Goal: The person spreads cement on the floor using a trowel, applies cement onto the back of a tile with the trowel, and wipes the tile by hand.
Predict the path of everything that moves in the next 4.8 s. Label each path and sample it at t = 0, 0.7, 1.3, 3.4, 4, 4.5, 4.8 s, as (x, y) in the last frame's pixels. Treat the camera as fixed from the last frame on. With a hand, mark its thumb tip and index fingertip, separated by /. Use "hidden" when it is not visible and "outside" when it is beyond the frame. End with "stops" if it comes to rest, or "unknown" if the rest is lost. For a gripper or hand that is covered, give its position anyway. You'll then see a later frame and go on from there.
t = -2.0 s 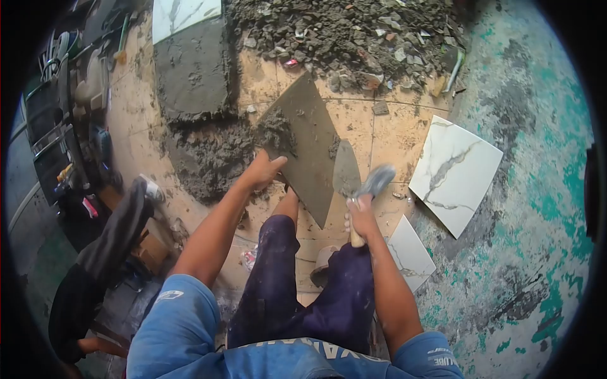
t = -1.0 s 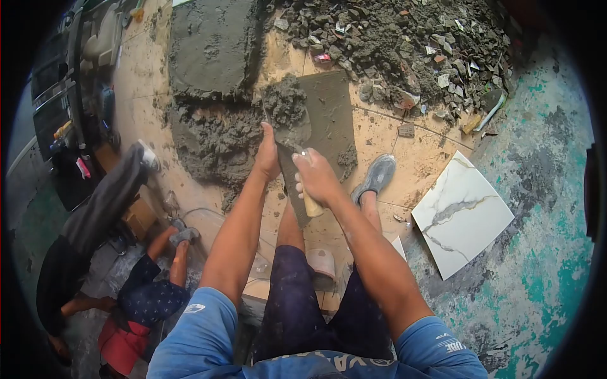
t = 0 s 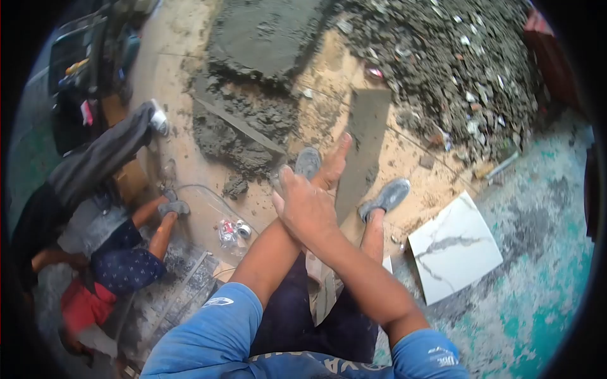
large marble-pattern tile with cement-coated back: (356, 175) (353, 149) (318, 161) (254, 265) (147, 214) (132, 84) outside
trowel with wooden handle: (254, 135) (360, 222) (343, 215) (445, 165) (449, 130) (429, 80) (430, 67)
left hand: (347, 139)/(343, 133) (335, 176)/(334, 155) (268, 229)/(267, 193) (232, 328)/(227, 295) (142, 271)/(143, 242) (97, 143)/(108, 122) (96, 42)/(114, 33)
right hand: (279, 198)/(293, 190) (364, 233)/(354, 236) (356, 234)/(356, 229) (439, 184)/(444, 186) (451, 146)/(459, 157) (428, 99)/(441, 98) outside

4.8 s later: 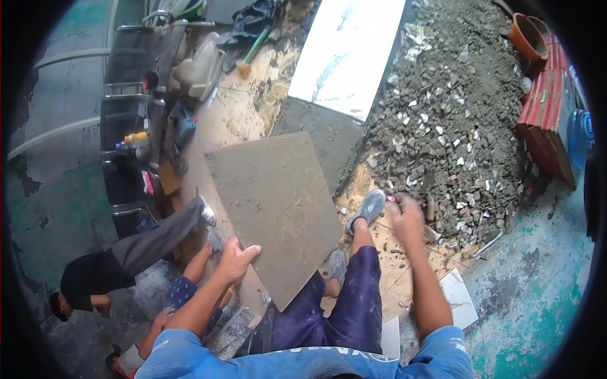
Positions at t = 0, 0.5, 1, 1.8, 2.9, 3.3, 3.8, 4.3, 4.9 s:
large marble-pattern tile with cement-coated back: (275, 213) (406, 182) hidden hidden hidden hidden hidden hidden hidden
left hand: (258, 249)/(256, 233) (394, 261)/(393, 240) (297, 166)/(305, 112) unknown
right hand: (388, 207)/(400, 200) (366, 214)/(400, 214) unknown

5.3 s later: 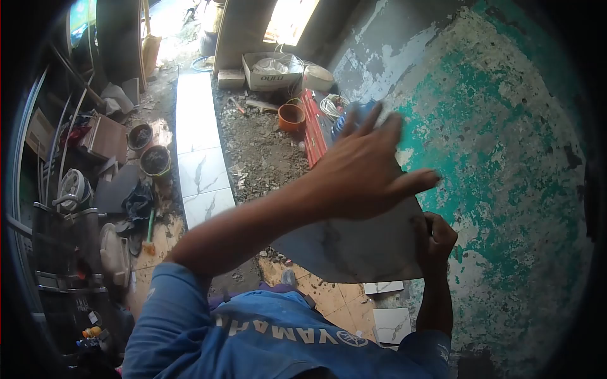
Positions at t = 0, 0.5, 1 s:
large marble-pattern tile with cement-coated back: (356, 232) (340, 205) (285, 218)
left hand: (429, 191)/(402, 127) (238, 191)/(234, 186) (237, 240)/(241, 241)
right hand: (416, 217)/(422, 219) (414, 191)/(415, 192) (340, 191)/(343, 196)

